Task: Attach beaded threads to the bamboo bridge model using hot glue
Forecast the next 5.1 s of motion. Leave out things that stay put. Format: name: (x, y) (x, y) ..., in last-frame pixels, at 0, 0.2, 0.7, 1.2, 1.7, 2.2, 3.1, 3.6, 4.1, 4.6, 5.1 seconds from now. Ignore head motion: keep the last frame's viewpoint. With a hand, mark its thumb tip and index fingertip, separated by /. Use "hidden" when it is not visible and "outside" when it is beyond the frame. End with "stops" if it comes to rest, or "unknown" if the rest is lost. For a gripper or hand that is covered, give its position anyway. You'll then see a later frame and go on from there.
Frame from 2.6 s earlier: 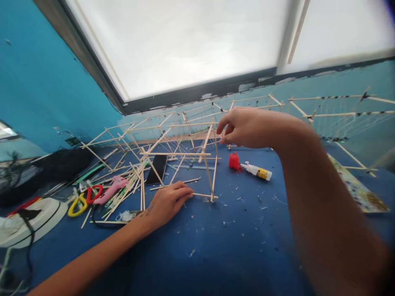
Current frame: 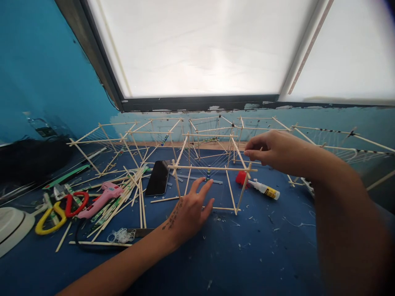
left hand: (212, 198)/(214, 181) (213, 199)/(213, 180) (213, 200)/(214, 180) (213, 201)/(215, 184) (211, 207)/(215, 199) (213, 210)/(216, 203) (213, 211)/(215, 204) (214, 213)/(215, 208) (210, 207)/(213, 197) (212, 195)/(214, 182) (213, 198)/(216, 184)

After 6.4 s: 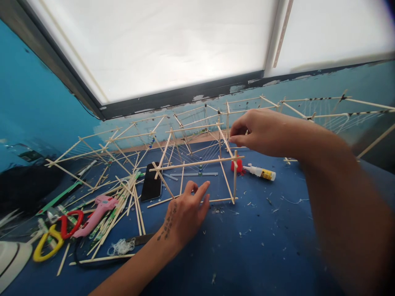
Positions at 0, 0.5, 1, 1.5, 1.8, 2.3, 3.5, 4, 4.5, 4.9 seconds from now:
beaded thread: (201, 169) (201, 169) (200, 169) (197, 170) (194, 170) (194, 169) (193, 163) stops
left hand: (206, 195)/(208, 182) (206, 196)/(208, 183) (206, 198)/(207, 185) (212, 207)/(210, 209) (211, 208)/(209, 213) (211, 210)/(209, 216) (209, 215)/(206, 222) (208, 214)/(205, 221) (195, 206)/(197, 209) (193, 210)/(199, 213)

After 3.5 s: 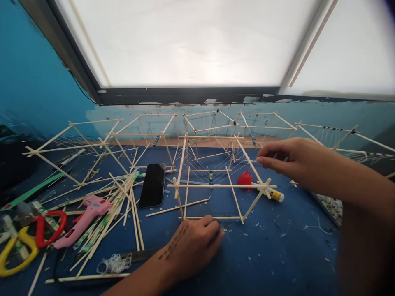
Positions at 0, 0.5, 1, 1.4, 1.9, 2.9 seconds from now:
left hand: (219, 233)/(215, 240) (218, 232)/(214, 238) (203, 220)/(204, 223) (200, 224)/(207, 228) (200, 225)/(211, 221) (194, 225)/(208, 227)

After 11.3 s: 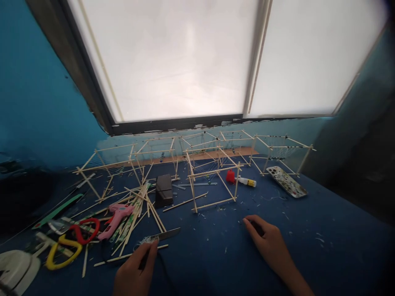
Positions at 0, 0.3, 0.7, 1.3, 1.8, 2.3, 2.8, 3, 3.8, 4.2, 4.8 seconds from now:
left hand: (158, 244)/(158, 250) (157, 242)/(157, 251) (157, 243)/(157, 252) (158, 243)/(157, 255) (157, 244)/(157, 258) (147, 246)/(148, 259) (114, 238)/(114, 229) (114, 238)/(114, 229) (98, 247)/(105, 237) (81, 263)/(93, 246) (89, 256)/(91, 250)
right hand: (244, 220)/(242, 224) (244, 222)/(242, 224) (245, 224)/(243, 226) (246, 225)/(243, 225) (247, 229)/(245, 226) (247, 229)/(246, 226) stops

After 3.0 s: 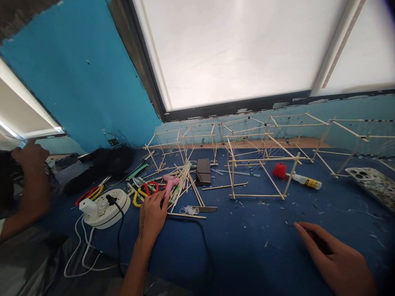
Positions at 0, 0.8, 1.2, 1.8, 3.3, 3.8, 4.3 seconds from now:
left hand: (167, 197)/(166, 190) (158, 199)/(161, 194) (149, 205)/(154, 198) (153, 203)/(154, 200) (247, 279)/(255, 267) (207, 264)/(212, 259) (200, 252)/(204, 247)

